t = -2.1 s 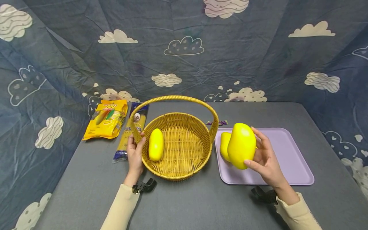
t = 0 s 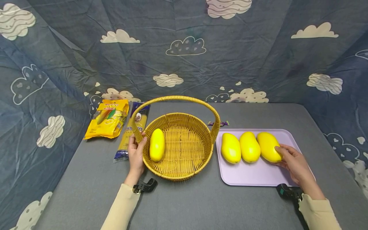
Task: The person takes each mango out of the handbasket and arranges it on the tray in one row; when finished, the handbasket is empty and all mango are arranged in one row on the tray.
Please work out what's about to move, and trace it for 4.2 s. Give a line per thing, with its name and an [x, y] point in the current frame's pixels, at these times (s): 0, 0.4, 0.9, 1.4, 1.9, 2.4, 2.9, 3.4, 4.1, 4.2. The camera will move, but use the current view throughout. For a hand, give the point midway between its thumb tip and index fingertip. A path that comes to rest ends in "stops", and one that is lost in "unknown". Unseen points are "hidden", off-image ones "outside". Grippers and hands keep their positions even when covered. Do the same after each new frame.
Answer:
right hand: [281, 146] [281, 147] [283, 149] [283, 149] [283, 149] [287, 149] [290, 149] [293, 146] [241, 144] [233, 145]

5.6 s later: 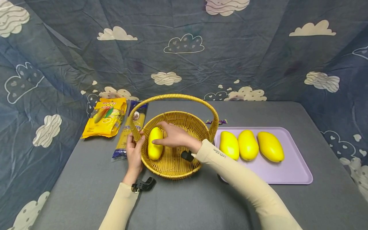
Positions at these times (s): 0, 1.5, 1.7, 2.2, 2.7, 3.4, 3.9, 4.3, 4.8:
yellow mango: [155, 143] [159, 142] [160, 142] [160, 142] [162, 143] [169, 140] [171, 134] [177, 137] [195, 145]
right hand: [161, 132] [161, 134] [163, 134] [164, 136] [166, 135] [173, 130] [177, 125] [183, 129] [201, 140]

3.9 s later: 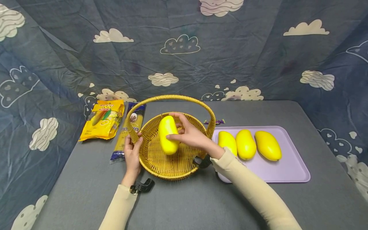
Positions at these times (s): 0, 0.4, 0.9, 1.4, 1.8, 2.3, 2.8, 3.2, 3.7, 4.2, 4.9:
yellow mango: [168, 135] [174, 137] [192, 144] [223, 149] [253, 141] [282, 134] [298, 135] [297, 137] [288, 143] [284, 145] [283, 145]
right hand: [174, 125] [180, 129] [198, 140] [232, 145] [267, 136] [298, 131] [314, 129] [306, 130] [298, 137] [294, 140] [295, 139]

